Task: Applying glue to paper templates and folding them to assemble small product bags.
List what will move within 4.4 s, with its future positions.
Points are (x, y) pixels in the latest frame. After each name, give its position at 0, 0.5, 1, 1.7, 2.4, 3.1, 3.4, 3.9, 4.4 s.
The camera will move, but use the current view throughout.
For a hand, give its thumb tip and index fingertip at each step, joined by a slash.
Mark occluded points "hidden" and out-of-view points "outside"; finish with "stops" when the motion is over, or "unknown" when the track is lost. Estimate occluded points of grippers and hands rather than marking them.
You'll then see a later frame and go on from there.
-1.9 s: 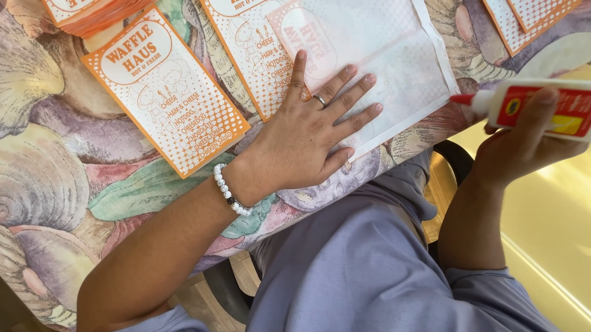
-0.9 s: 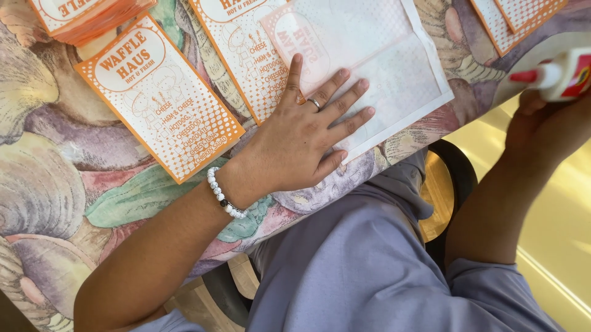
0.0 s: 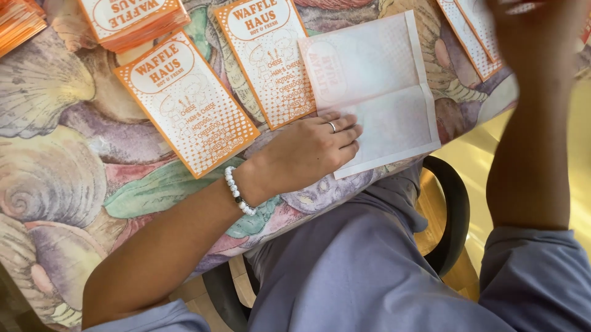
white glue bottle with red nozzle: (564, 62) (580, 36) stops
orange and white Waffle Haus paper bag: (369, 94) (376, 95) (388, 128) (392, 142) (422, 155) (422, 163) (414, 164) (413, 165) (370, 139)
left hand: (346, 147)/(356, 144) (346, 148)/(355, 147) (317, 112)/(350, 102) (335, 148)/(358, 137) (401, 162)/(394, 113) (382, 175)/(381, 156) (373, 164)/(366, 151) (371, 167)/(366, 157) (362, 153)/(358, 141)
right hand: (465, 8)/(485, 11) (387, 56)/(400, 23) (426, 127)/(427, 132) (445, 181)/(466, 147) (433, 161)/(539, 82) (445, 151)/(461, 126) (444, 142)/(471, 124) (452, 144)/(532, 90) (379, 133)/(380, 131)

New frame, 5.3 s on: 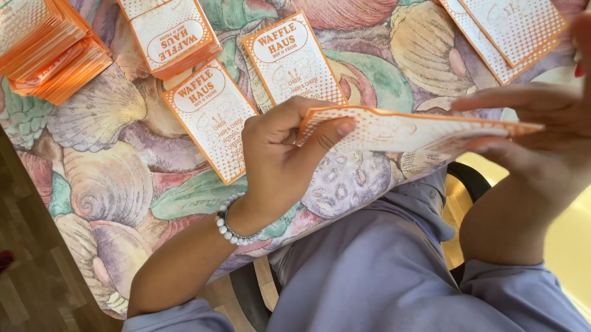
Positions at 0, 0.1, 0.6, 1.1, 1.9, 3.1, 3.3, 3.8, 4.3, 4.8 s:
orange and white Waffle Haus paper bag: (411, 129) (417, 128) (404, 132) (408, 141) (404, 142) (421, 151) (466, 113) (511, 28) stops
orange and white Waffle Haus paper bag: (292, 63) (292, 63) (292, 63) (292, 63) (292, 63) (292, 63) (292, 63) (304, 72) (317, 63) (347, 65)
left hand: (349, 122)/(343, 121) (345, 121)/(337, 123) (334, 111)/(328, 108) (342, 120)/(334, 122) (358, 164)/(373, 140) (371, 210)/(390, 187) (373, 190)/(389, 170) (322, 129)/(334, 112) (340, 95)/(368, 66) (375, 110)/(395, 87)
right hand: (470, 147)/(499, 75) (486, 136)/(490, 90) (472, 106)/outside (485, 98)/outside (419, 125)/(392, 115) (419, 193)/(471, 146) (482, 146)/(536, 98) (574, 11)/outside (440, 102)/(469, 54) (394, 92)/(414, 48)

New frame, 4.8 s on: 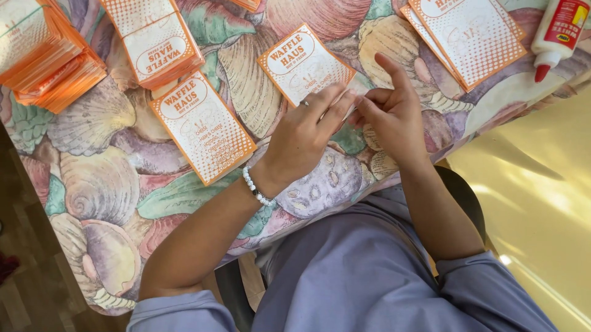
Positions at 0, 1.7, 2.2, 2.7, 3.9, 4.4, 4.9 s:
white glue bottle with red nozzle: (561, 28) hidden (457, 113) (413, 141) (372, 138) (366, 136) (377, 135)
orange and white Waffle Haus paper bag: (307, 72) (337, 72) (336, 71) (327, 70) (319, 70) stops
left hand: (337, 113)/(352, 92) (322, 113)/(348, 90) (335, 120)/(351, 93) (324, 134)/(335, 99) stops

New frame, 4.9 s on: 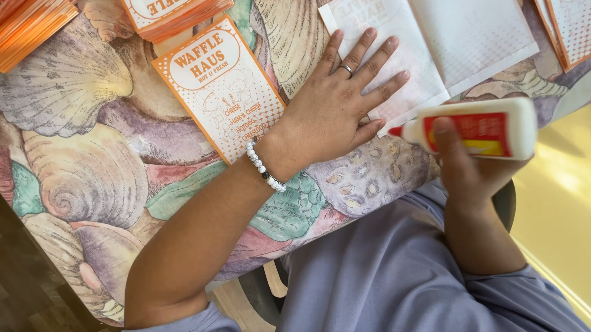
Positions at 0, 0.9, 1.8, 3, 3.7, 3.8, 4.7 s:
white glue bottle with red nozzle: (471, 130) (524, 107) (542, 98) outside outside outside (484, 149)
orange and white Waffle Haus paper bag: (428, 44) (427, 43) (430, 42) (421, 51) (402, 51) (415, 42) (423, 59)
left hand: (385, 124)/(410, 75) (386, 124)/(410, 74) (385, 126)/(409, 73) (393, 86)/(396, 31) (373, 15)/(356, 4) (379, 12)/outside (402, 136)/(413, 105)
right hand: (444, 114)/(471, 111) (497, 89)/(533, 104) (517, 82)/(570, 101) outside outside outside (452, 138)/(471, 132)

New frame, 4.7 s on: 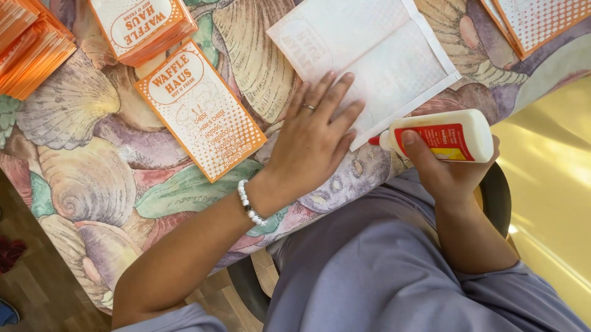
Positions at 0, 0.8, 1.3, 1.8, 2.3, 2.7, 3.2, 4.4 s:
white glue bottle with red nozzle: (438, 137) (442, 132) (419, 140) (413, 144) (447, 131) (491, 98) (502, 85) (508, 83)
right hand: (407, 129)/(425, 122) (426, 117)/(447, 121) (410, 128)/(428, 126) (411, 129)/(434, 124) (441, 113)/(474, 114) (493, 81)/(518, 77) (514, 68)/(527, 69) (522, 63)/(534, 63)

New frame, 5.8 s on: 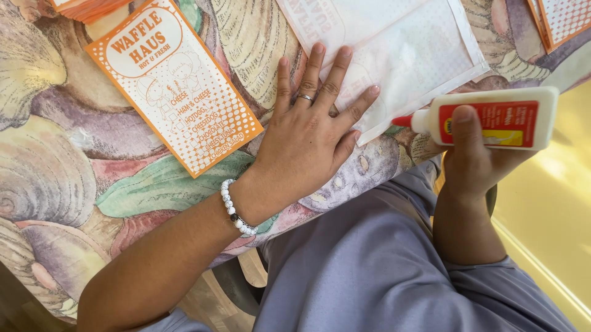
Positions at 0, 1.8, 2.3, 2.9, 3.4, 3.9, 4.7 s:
white glue bottle with red nozzle: (487, 120) hidden outside stops
orange and white Waffle Haus paper bag: (383, 44) (404, 68) (395, 60) (416, 101) (419, 111) (421, 109) (415, 107)
left hand: (359, 131)/(380, 86) (376, 156)/(372, 140) (374, 153)/(371, 140) (392, 184)/(396, 160) (374, 133)/(386, 91) (374, 137)/(382, 94) (374, 104)/(366, 78)

